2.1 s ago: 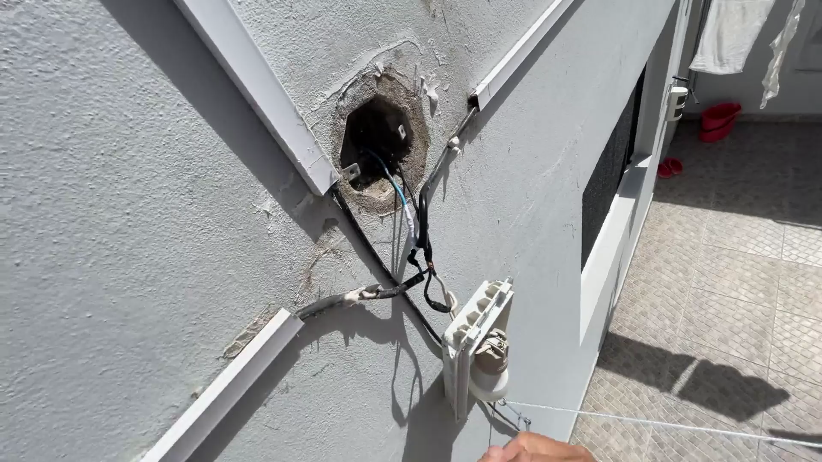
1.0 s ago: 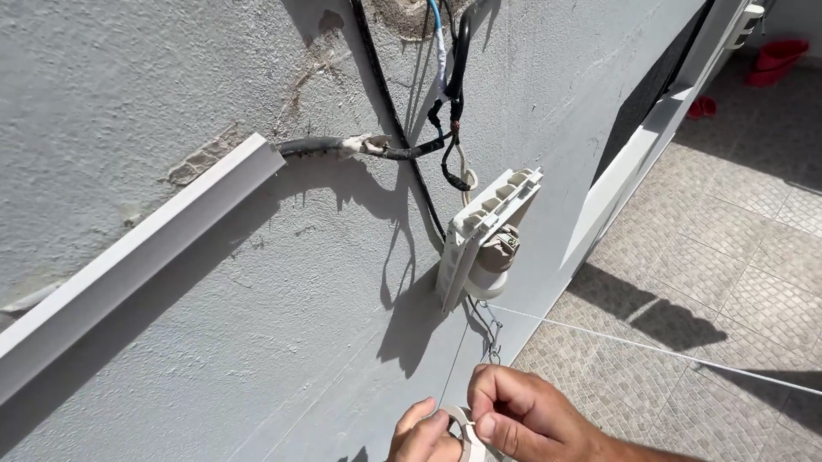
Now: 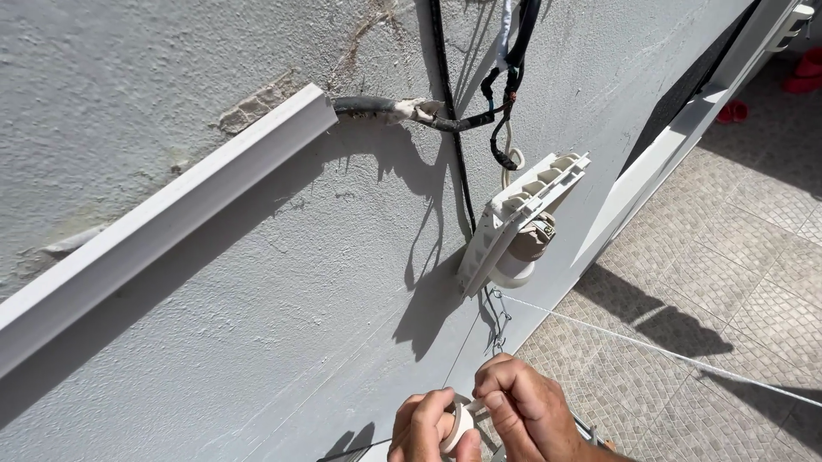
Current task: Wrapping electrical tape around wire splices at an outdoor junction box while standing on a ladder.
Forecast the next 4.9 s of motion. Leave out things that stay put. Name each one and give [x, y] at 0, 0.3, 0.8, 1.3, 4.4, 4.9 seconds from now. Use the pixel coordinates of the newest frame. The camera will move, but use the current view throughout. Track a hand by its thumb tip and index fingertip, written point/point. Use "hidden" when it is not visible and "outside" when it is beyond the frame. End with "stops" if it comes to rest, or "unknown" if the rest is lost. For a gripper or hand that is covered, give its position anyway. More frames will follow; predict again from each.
white electrical tape roll: [455, 425] [450, 420] [447, 420] [435, 407] hidden hidden
strip of white electrical tape: [477, 407] [500, 393] [534, 381] [527, 374] hidden hidden
left hand: [469, 425]/[453, 395] [459, 445]/[447, 385] [461, 430]/[456, 390] [476, 418]/[448, 393] unknown
right hand: [491, 392]/[482, 393] [547, 359]/[534, 363] [620, 338]/[607, 336] [627, 337]/[617, 335] unknown

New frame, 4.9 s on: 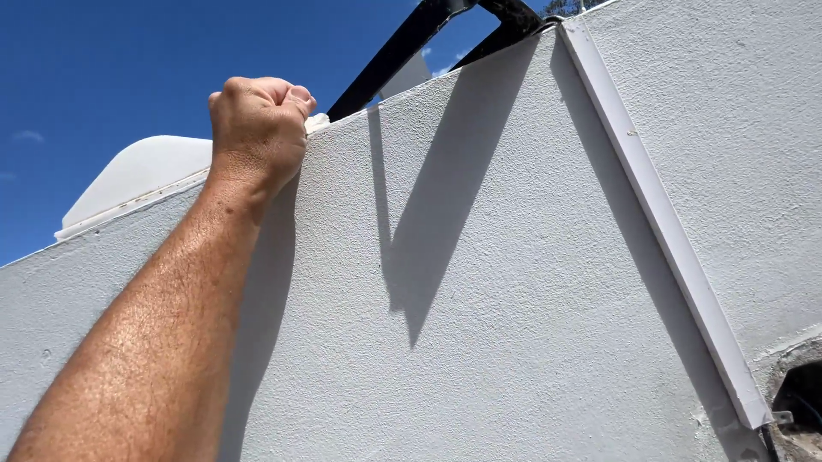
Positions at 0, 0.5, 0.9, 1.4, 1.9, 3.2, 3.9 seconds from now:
left hand: [298, 91]/[293, 139] [689, 375]/[643, 383] outside outside outside outside outside

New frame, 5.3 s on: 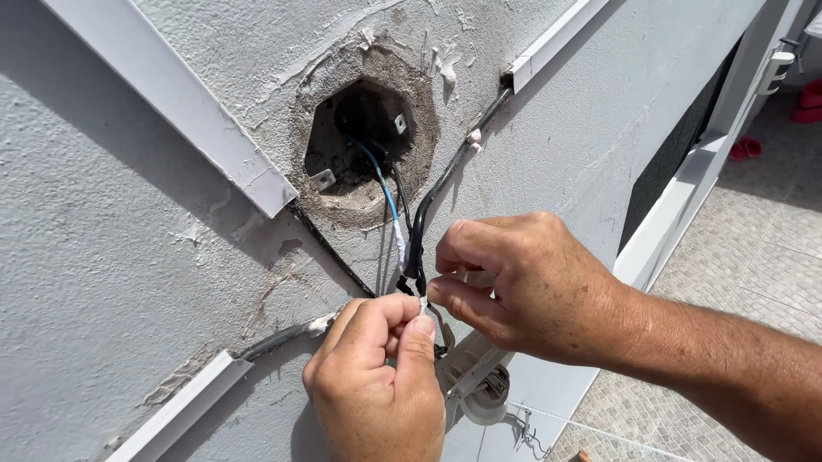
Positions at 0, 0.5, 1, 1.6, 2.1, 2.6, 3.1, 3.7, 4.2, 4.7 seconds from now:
left hand: [420, 319]/[422, 319] [415, 321]/[415, 322] [404, 324]/[406, 324] [392, 323]/[399, 319] [408, 319]/[390, 285] [401, 308]/[409, 305] [404, 301]/[417, 341] [395, 292]/[390, 274] [404, 290]/[396, 292] [440, 292]/[396, 269]
right hand: [433, 289]/[457, 280] [430, 307]/[440, 306] [429, 312]/[434, 309] [423, 315]/[415, 298] [429, 323]/[410, 299] [441, 326]/[409, 290] [458, 331]/[405, 302] [471, 325]/[406, 294] [461, 325]/[412, 286] [450, 326]/[406, 287]

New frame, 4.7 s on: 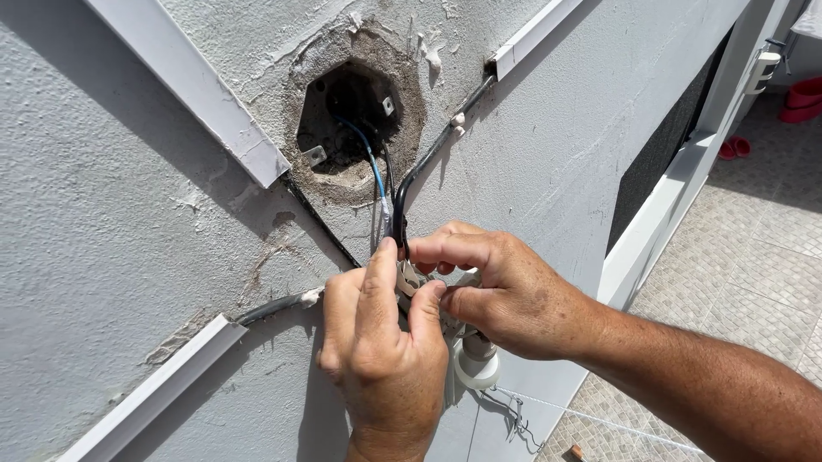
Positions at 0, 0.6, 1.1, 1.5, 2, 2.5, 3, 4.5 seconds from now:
strip of white electrical tape: [407, 276] [411, 296] [414, 276] [409, 271] [416, 272] [418, 271] [414, 275] [412, 282]
left hand: [430, 266]/[387, 243] [423, 291]/[392, 286] [437, 329]/[447, 312] [403, 285]/[391, 263] [399, 282]/[403, 272] [401, 283]/[409, 280] [406, 292]/[408, 296] [398, 279]/[398, 291]
right hand: [439, 299]/[397, 263] [447, 305]/[400, 266] [409, 292]/[408, 277] [414, 278]/[402, 274] [418, 280]/[401, 264] [413, 281]/[409, 270] [419, 280]/[433, 278] [425, 286]/[410, 277]

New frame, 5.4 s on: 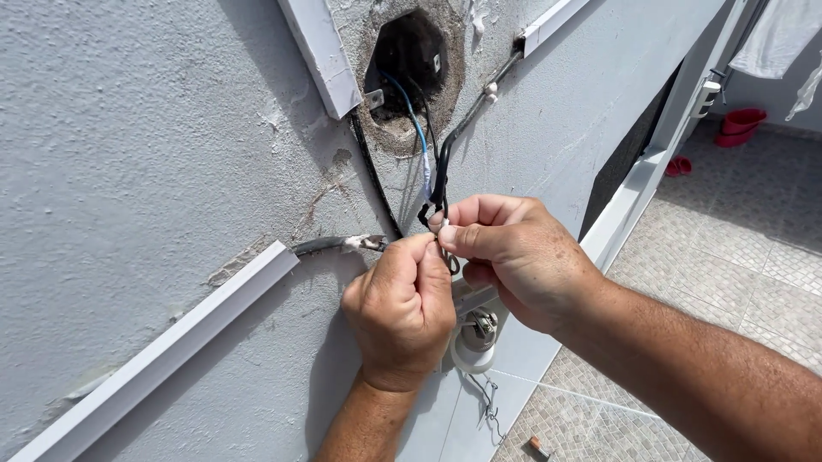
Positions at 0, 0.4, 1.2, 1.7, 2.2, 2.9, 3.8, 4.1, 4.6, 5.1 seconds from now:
strip of white electrical tape: [442, 231] [446, 228] [445, 228] [443, 230] [448, 232] [454, 238] [466, 235] [460, 240] [462, 241] [454, 229]
left hand: [427, 246]/[433, 243] [425, 237]/[436, 228] [433, 244]/[445, 250] [445, 257]/[439, 244] [466, 277]/[438, 226] [480, 279]/[446, 245] [487, 288]/[456, 244] [497, 299]/[467, 256] [459, 280]/[457, 255] [450, 251]/[424, 195]
right hand: [440, 234]/[448, 234] [439, 236]/[450, 237] [444, 235]/[445, 236] [443, 233]/[450, 237] [443, 234]/[448, 234] [459, 238]/[452, 235] [456, 238]/[468, 220] [481, 239]/[462, 232] [472, 250]/[470, 231] [455, 240]/[464, 247]

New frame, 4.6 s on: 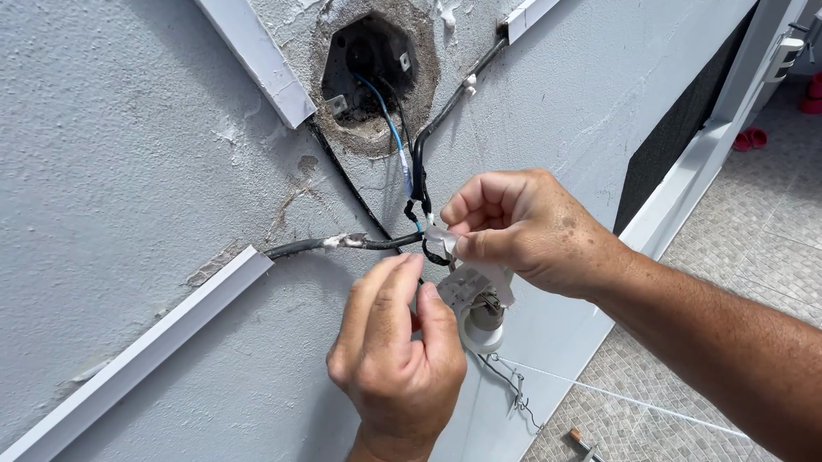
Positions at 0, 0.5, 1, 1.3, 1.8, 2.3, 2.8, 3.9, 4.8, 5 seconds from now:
strip of white electrical tape: [441, 239] [430, 227] [420, 226] [418, 222] [414, 224] [421, 225] [413, 224] [406, 221] [415, 216] [426, 216]
spliced black wire bundle: [428, 218] [426, 218] [418, 216] [419, 214] [412, 213] [417, 215] [414, 215] [408, 214] [419, 209] [425, 209]
left hand: [418, 280]/[416, 256] [428, 248]/[401, 194] [417, 248]/[411, 211] [419, 243]/[413, 212] [422, 233]/[422, 188] [416, 231]/[413, 204] [410, 232]/[399, 193] [402, 232]/[394, 186] [403, 241]/[403, 207] [407, 244]/[407, 228]
right hand: [450, 248]/[448, 228] [431, 238]/[440, 245] [428, 224]/[449, 227] [427, 225]/[448, 215] [425, 222]/[435, 218] [433, 214]/[437, 219] [420, 203]/[430, 212] [409, 228]/[400, 238] [420, 220]/[437, 240] [425, 220]/[440, 240]

